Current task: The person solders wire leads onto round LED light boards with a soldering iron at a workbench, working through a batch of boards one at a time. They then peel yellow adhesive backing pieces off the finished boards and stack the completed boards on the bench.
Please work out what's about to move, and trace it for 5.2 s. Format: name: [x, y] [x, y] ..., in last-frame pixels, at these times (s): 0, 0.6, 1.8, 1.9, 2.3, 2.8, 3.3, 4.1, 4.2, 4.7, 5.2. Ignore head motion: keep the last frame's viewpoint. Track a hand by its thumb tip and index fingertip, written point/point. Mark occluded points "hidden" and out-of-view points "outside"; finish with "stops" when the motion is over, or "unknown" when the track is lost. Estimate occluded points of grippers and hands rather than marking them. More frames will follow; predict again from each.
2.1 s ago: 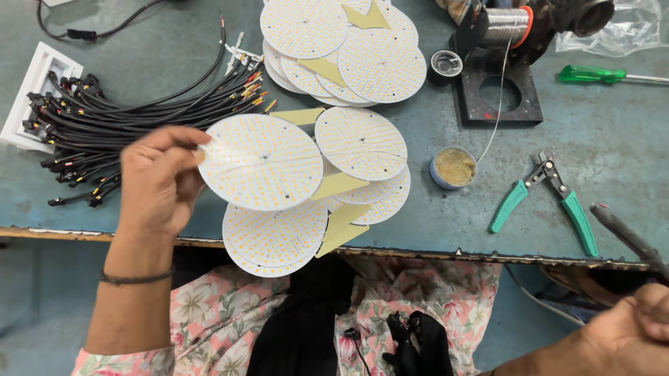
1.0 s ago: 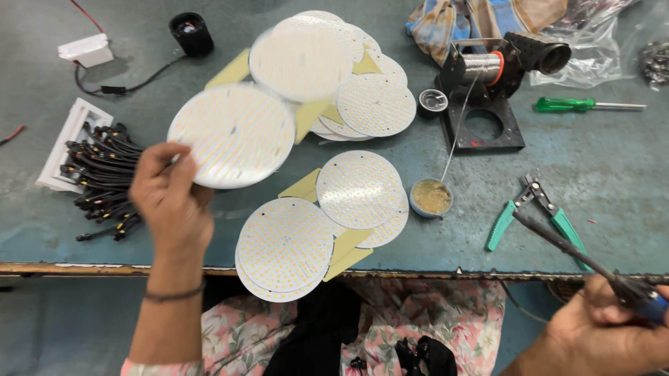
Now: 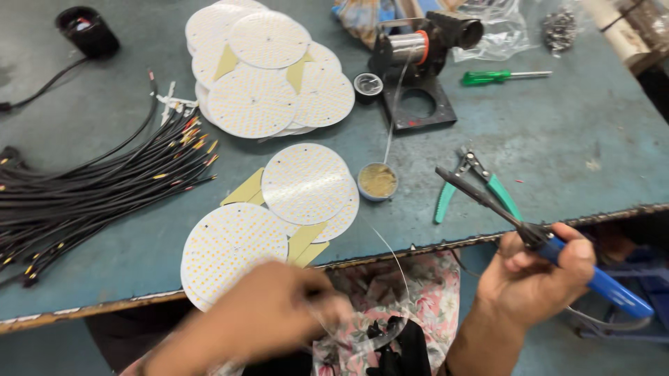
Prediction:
blue soldering iron: [544, 242] [442, 194] [433, 274] [414, 265] [390, 265] [489, 242] [365, 238] [381, 290] [389, 289] [423, 271] [499, 214]
thin silver solder wire: [403, 287] [401, 249] [335, 258] [351, 291] [303, 314] [387, 286] [434, 271] [437, 275] [441, 273] [392, 344] [414, 292]
left hand: [328, 306]/[317, 291] [378, 367]/[391, 358] [121, 342]/[153, 344] [113, 340]/[145, 343] [14, 350]/[45, 348] [218, 220]/[218, 216] [270, 201]/[270, 194] [317, 316]/[317, 313] [324, 317]/[324, 317] [348, 329]/[344, 335] [339, 229]/[337, 229]
right hand: [580, 253]/[551, 244] [451, 220]/[454, 189] [414, 309]/[419, 291] [390, 301]/[395, 281] [387, 292]/[388, 275] [463, 268]/[485, 251] [329, 280]/[353, 256] [340, 319]/[368, 311] [345, 320]/[373, 314] [371, 322]/[411, 295] [428, 247]/[483, 253]

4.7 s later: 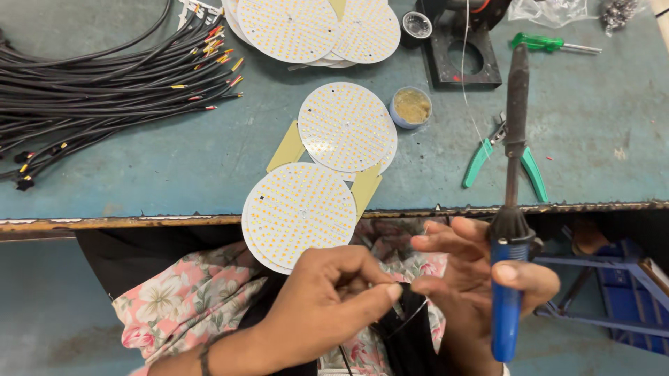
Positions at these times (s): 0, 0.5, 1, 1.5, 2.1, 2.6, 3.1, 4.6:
blue soldering iron: [510, 230] [643, 164] [625, 205] [601, 232] [560, 202] [534, 216] [525, 237] [544, 212]
thin silver solder wire: [418, 310] [475, 264] [480, 273] [428, 302] [425, 288] [406, 304] [402, 325] [420, 290]
left hand: [393, 290]/[384, 295] [422, 155]/[412, 158] [364, 185]/[355, 182] [389, 233]/[375, 228] [395, 220]/[383, 221] [381, 236]/[371, 235] [376, 261]/[367, 256] [395, 236]/[387, 234]
right hand: [421, 285]/[492, 258] [507, 202]/[603, 214] [651, 253]/[663, 208] [658, 225]/[633, 231] [585, 179]/[593, 182] [559, 195]/[562, 205] [547, 217]/[555, 224] [565, 195]/[571, 200]

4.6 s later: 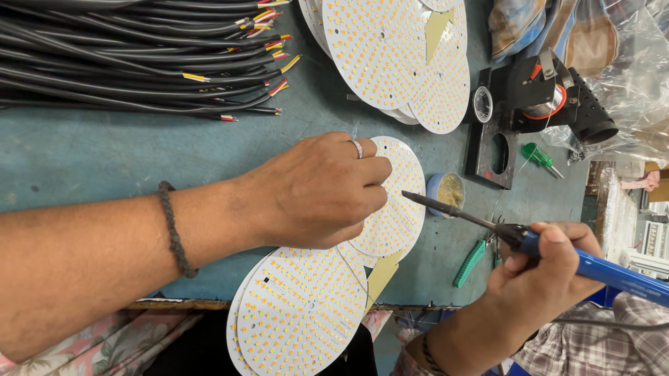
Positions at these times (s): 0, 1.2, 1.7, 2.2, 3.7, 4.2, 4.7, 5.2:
blue soldering iron: [523, 240] [507, 211] [542, 206] [547, 218] [544, 207] [526, 177] [529, 169] [531, 162]
thin silver solder wire: [369, 296] [395, 273] [428, 239] [470, 214] [446, 252] [431, 244] [432, 239] [432, 238]
left hand: [356, 215]/[349, 209] [390, 171]/[376, 164] [397, 75]/[386, 72] [414, 95]/[405, 87] [417, 138]/[416, 133] [415, 170]/[412, 161] [417, 170]/[414, 159] [417, 167]/[415, 155]
right hand: [558, 231]/[556, 237] [533, 197]/[528, 207] [583, 201]/[562, 209] [583, 225]/[558, 224] [571, 207]/[552, 201] [542, 162]/[533, 173] [546, 153]/[538, 166] [549, 146]/[544, 155]

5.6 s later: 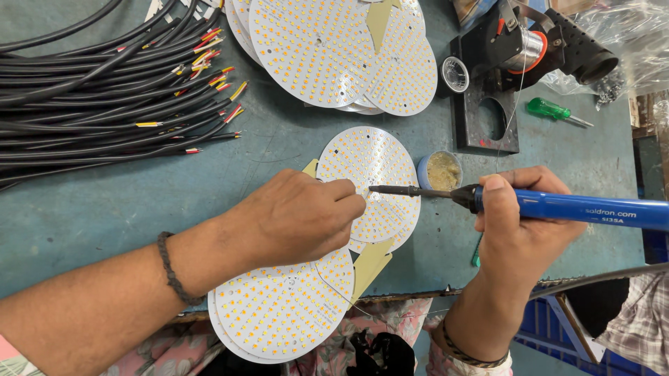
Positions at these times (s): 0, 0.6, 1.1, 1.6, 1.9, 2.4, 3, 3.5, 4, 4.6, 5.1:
blue soldering iron: [483, 198] [511, 192] [484, 174] [493, 177] [497, 180] [509, 157] [512, 163] [517, 175] [519, 182] [520, 195] [536, 208]
thin silver solder wire: [371, 315] [443, 296] [392, 338] [400, 335] [319, 328] [396, 299] [403, 316] [408, 328] [409, 337] [411, 345] [423, 354]
left hand: [346, 227]/[338, 216] [355, 218]/[340, 211] [236, 346]/[220, 349] [260, 351]/[247, 352] [286, 354]/[270, 346] [375, 178]/[364, 171] [384, 198]/[373, 193] [387, 204]/[376, 199] [387, 213]/[377, 207] [388, 221]/[379, 211] [390, 230]/[379, 223]
right hand: [496, 176]/[491, 194] [534, 170]/[525, 184] [492, 154]/[490, 164] [503, 157]/[501, 166] [514, 162]/[514, 171] [526, 138]/[518, 148] [530, 143]/[522, 154] [533, 154]/[525, 162] [538, 162]/[529, 170] [536, 174]/[530, 183] [554, 192]/[548, 200]

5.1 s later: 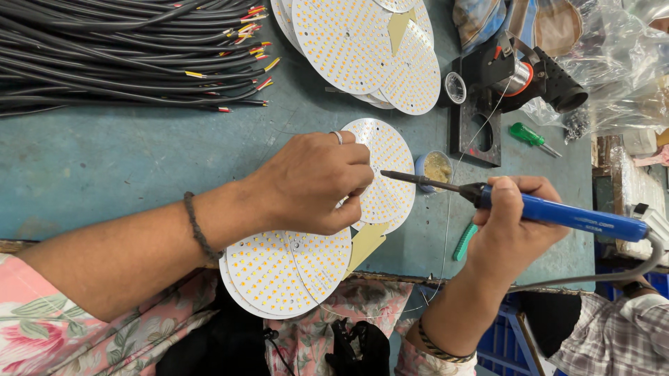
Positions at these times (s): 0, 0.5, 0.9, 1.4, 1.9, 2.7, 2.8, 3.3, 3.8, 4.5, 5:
blue soldering iron: [488, 196] [490, 284] [440, 277] [439, 292] [437, 302] [431, 334] [431, 336] [448, 346] [440, 344] [452, 353] [441, 361]
thin silver solder wire: [371, 317] [384, 344] [357, 334] [364, 367] outside outside outside outside outside outside outside
left hand: [354, 199]/[344, 191] [295, 296]/[279, 293] [269, 297]/[259, 286] [277, 331]/[269, 319] [281, 346]/[275, 336] [289, 351]/[281, 343] [290, 349]/[280, 344] [294, 365]/[284, 361] [298, 365]/[287, 361] [305, 373]/[297, 369] [305, 375]/[292, 374]
right hand: [504, 182]/[499, 189] [516, 269]/[518, 275] [468, 268]/[484, 264] [461, 278]/[466, 282] [456, 286]/[466, 290] [448, 322]/[454, 324] [446, 325]/[449, 328] [468, 341]/[493, 342] [459, 337]/[473, 337] [472, 348]/[493, 350] [459, 354]/[468, 355]

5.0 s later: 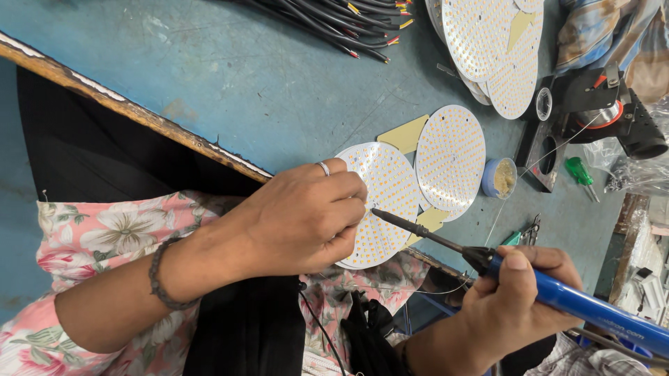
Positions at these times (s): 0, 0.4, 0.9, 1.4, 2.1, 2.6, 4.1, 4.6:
joined pair of round LED boards: [415, 181] [415, 181] [415, 181] [415, 181] [415, 181] [364, 150] outside outside
blue soldering iron: [493, 264] [490, 267] [484, 276] [490, 272] [539, 294] [493, 300] [481, 283] [500, 264]
thin silver solder wire: [434, 292] [432, 297] [432, 298] [430, 301] [412, 268] [381, 256] [386, 205] [392, 232]
left hand: [351, 230]/[340, 223] [352, 233]/[340, 225] [355, 234]/[342, 226] [365, 202]/[358, 191] [340, 126]/[305, 139] [360, 141]/[343, 109] outside [427, 154]/[425, 139]
right hand: [522, 255]/[527, 264] [519, 258]/[527, 267] [507, 266]/[502, 274] [518, 268]/[521, 274] [575, 309]/[546, 302] [510, 316]/[497, 318] [509, 292]/[496, 290] [527, 274]/[525, 275]

